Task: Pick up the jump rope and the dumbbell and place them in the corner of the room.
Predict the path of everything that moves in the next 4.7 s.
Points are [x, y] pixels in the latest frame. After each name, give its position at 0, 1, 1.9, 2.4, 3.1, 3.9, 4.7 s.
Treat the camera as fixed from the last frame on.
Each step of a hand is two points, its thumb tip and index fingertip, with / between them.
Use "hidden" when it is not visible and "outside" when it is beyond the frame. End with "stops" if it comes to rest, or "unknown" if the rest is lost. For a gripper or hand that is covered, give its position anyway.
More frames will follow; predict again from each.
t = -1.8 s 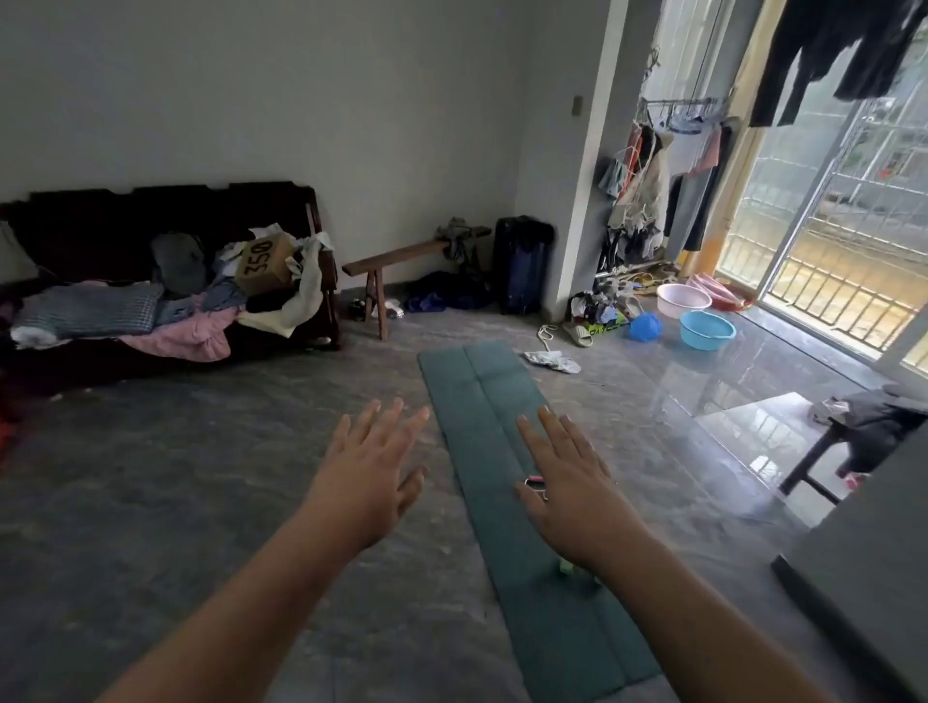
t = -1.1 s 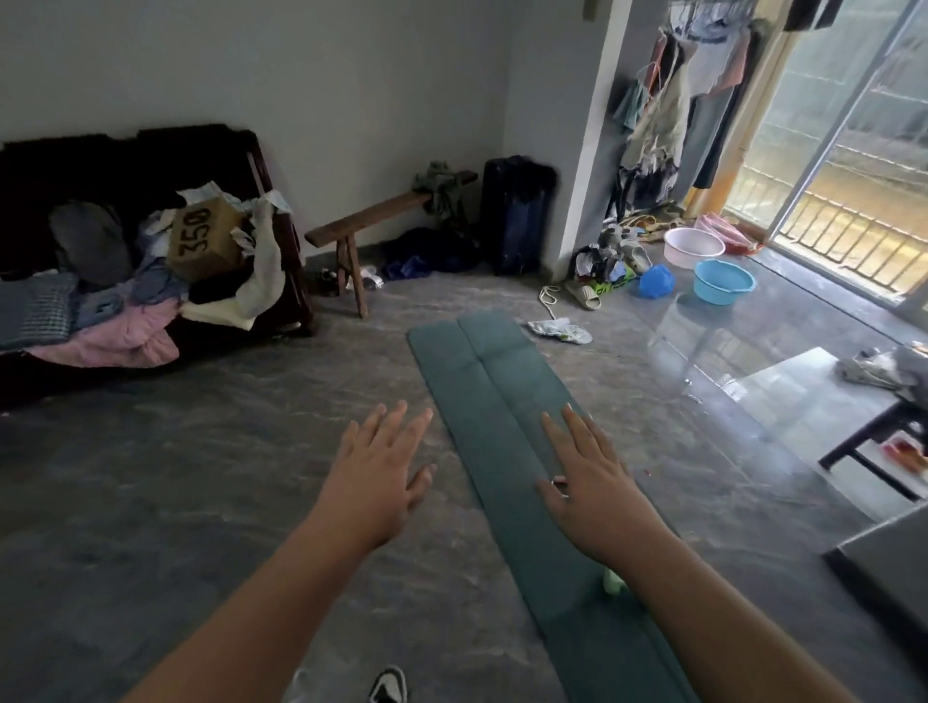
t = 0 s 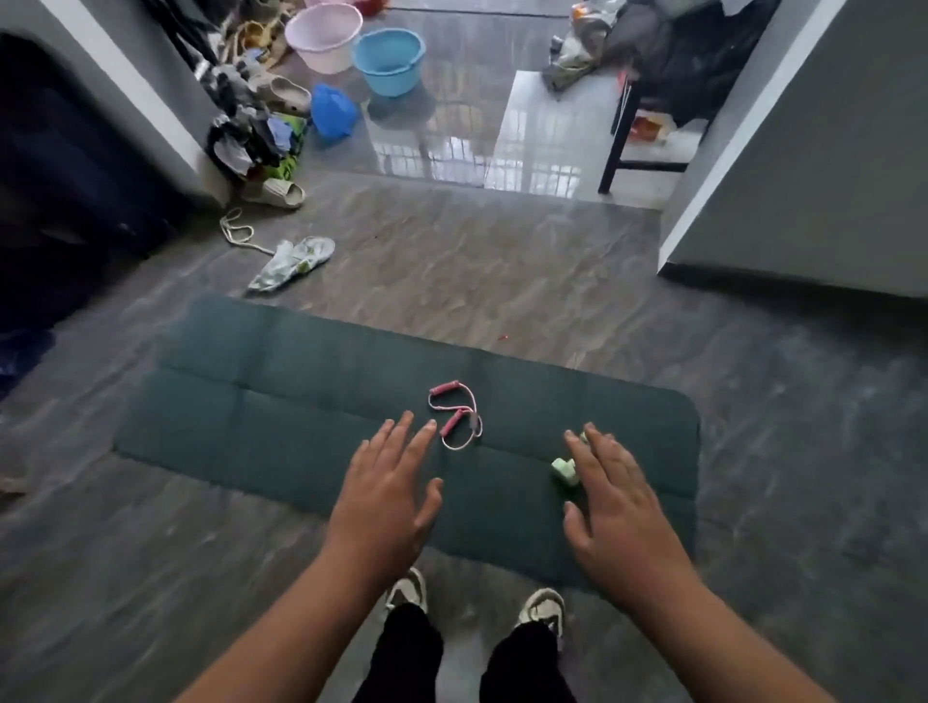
pink jump rope: [455, 415] [454, 403] [467, 427] [493, 445] [927, 684] outside outside
light green dumbbell: [570, 465] [578, 459] [572, 460] [574, 494] outside hidden hidden
left hand: [438, 482]/[432, 427] [480, 428]/[479, 407] [479, 439]/[482, 425] [496, 459]/[511, 432] outside unknown
right hand: [567, 505]/[569, 433] [562, 452]/[576, 455] [559, 458]/[569, 457] [557, 486]/[568, 481] outside unknown

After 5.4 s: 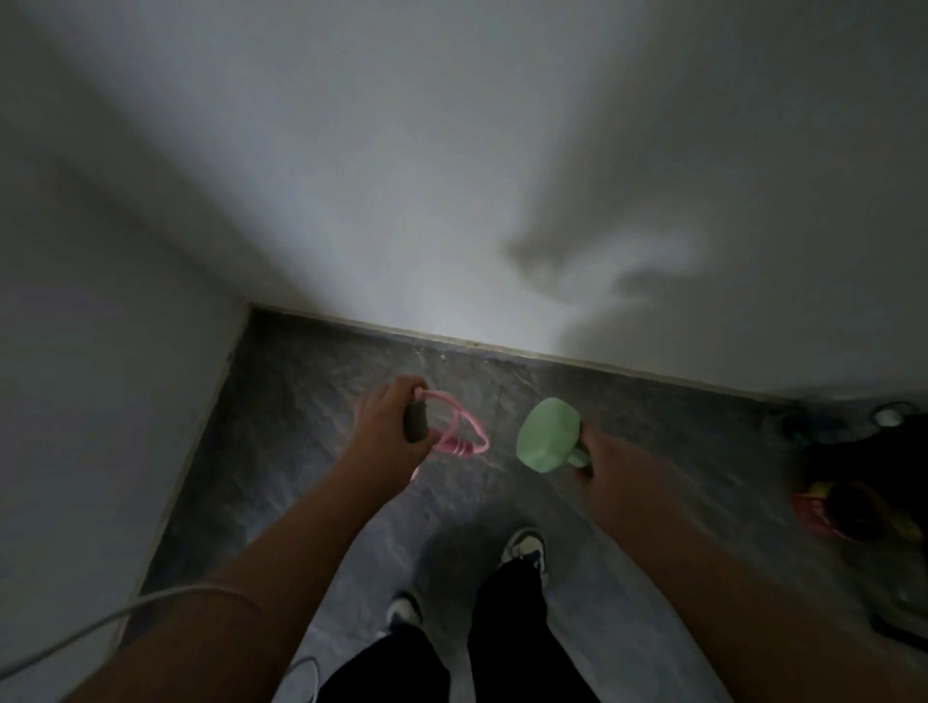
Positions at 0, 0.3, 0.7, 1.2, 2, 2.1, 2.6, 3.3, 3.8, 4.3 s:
pink jump rope: [441, 426] [459, 388] [462, 386] [459, 385] [463, 379] [463, 379] [443, 381] [451, 381] stops
light green dumbbell: [571, 451] [534, 409] [537, 396] [536, 393] [530, 393] stops
left hand: [442, 440]/[430, 399] [460, 403]/[458, 376] [460, 394]/[467, 373] [462, 387]/[464, 365] [467, 383]/[466, 360] [465, 380]/[464, 358] [446, 374]/[441, 348] [442, 377]/[440, 366] [449, 372]/[440, 354] [426, 383]/[425, 370]
right hand: [575, 467]/[574, 429] [539, 419]/[537, 403] [535, 405]/[533, 380] [535, 396]/[532, 377] [525, 386]/[527, 371] [514, 378]/[513, 366] [465, 386]/[461, 378] [468, 379]/[465, 371] [468, 374]/[470, 367] [459, 374]/[459, 370]

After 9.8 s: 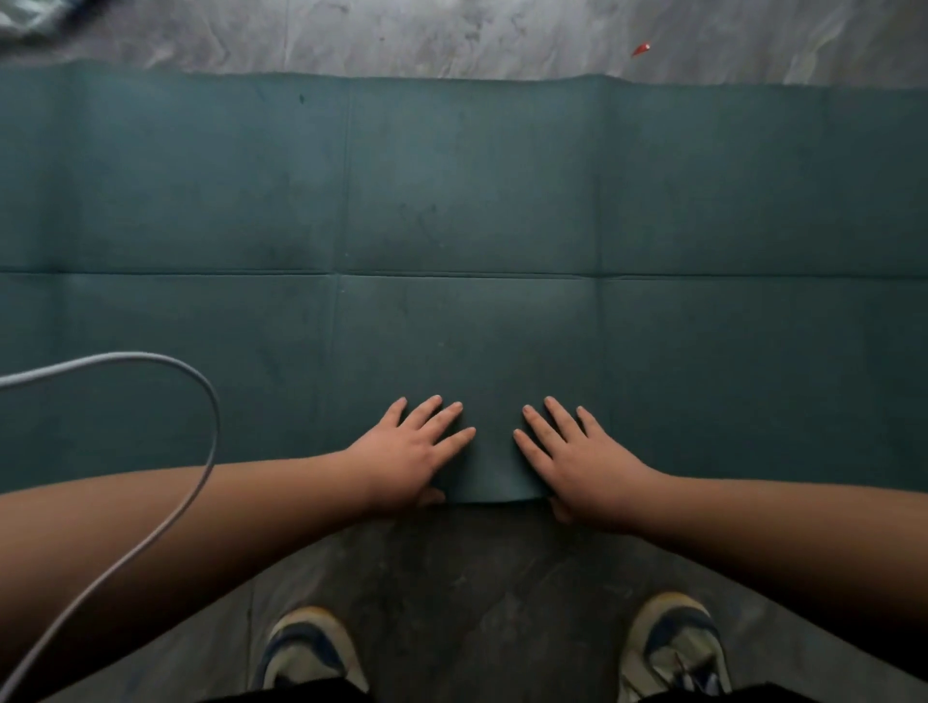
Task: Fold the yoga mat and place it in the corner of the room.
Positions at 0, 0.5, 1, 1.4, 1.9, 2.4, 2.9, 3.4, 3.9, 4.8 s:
green foldable yoga mat: [471, 278] [462, 273] [461, 191] [481, 181] [478, 199] [478, 200] [482, 185] [472, 268] [465, 312] [659, 277]
left hand: [448, 490]/[472, 420] [416, 399]/[448, 371] [405, 154]/[423, 81] [448, 196]/[458, 134] [441, 230]/[439, 177] [438, 243]/[437, 197] [392, 252]/[451, 198] [394, 355]/[457, 311] [415, 421]/[445, 374] [750, 343]/[791, 283]
right hand: [547, 491]/[517, 421] [591, 369]/[551, 335] [579, 219]/[547, 148] [538, 164]/[536, 93] [536, 240]/[535, 194] [534, 271]/[526, 208] [570, 251]/[516, 197] [581, 359]/[522, 309] [560, 423]/[510, 371] [830, 378]/[862, 315]

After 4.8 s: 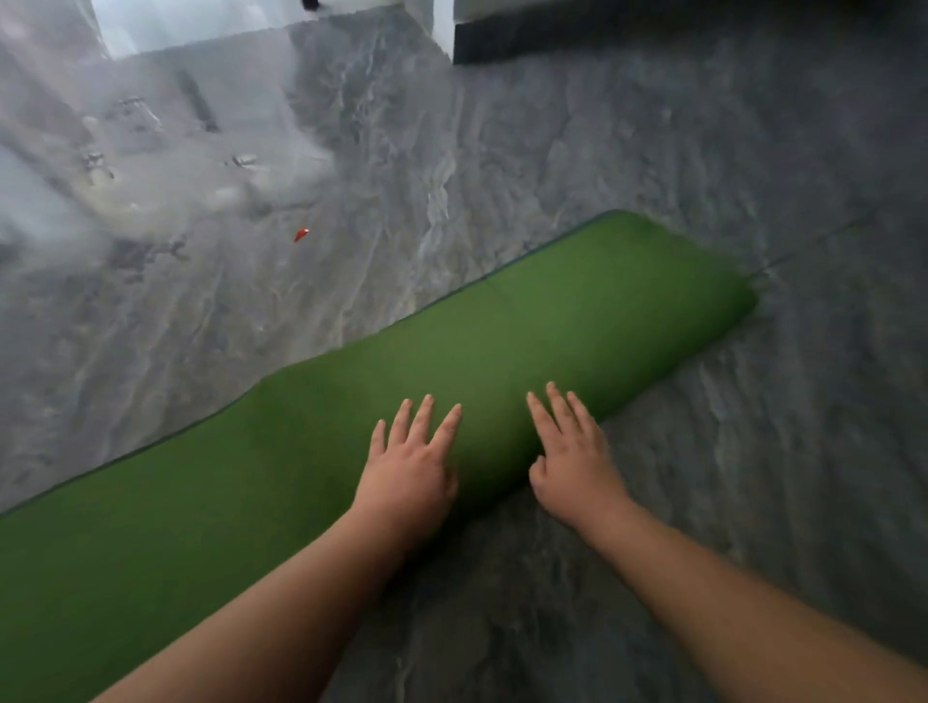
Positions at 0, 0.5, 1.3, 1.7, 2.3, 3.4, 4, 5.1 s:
green foldable yoga mat: [334, 449] [433, 404] [351, 429] [253, 533] [214, 549] outside outside outside
left hand: [451, 464]/[456, 397] [525, 444]/[547, 386] [431, 495]/[455, 419] [329, 599]/[332, 522] [304, 623]/[293, 554] [53, 555]/outside outside outside
right hand: [538, 457]/[533, 391] [631, 396]/[663, 390] [596, 388]/[604, 342] [548, 497]/[527, 423] [388, 594]/[366, 505] [38, 517]/[103, 396] outside outside

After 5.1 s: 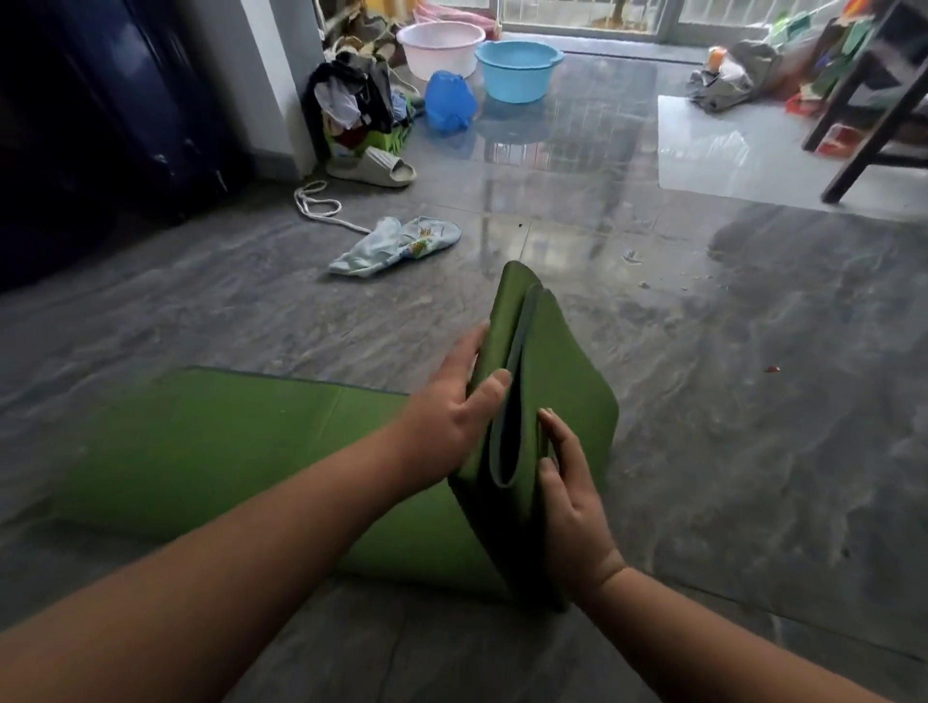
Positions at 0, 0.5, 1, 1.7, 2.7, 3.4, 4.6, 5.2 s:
green foldable yoga mat: [471, 471] [336, 468] [319, 475] [392, 491] [578, 526] [593, 497] [677, 432] [638, 480]
left hand: [505, 370]/[491, 320] [320, 469]/[330, 411] [318, 546]/[336, 498] [361, 600]/[431, 533] [534, 628]/[542, 568] [528, 557]/[563, 492] [665, 470]/[679, 405] [526, 419]/[595, 287]
right hand: [542, 458]/[540, 414] [391, 533]/[414, 481] [410, 582]/[401, 507] [551, 558]/[521, 505] [629, 667]/[629, 576] [665, 597]/[662, 509] [687, 467]/[769, 425] [802, 502]/[772, 414]

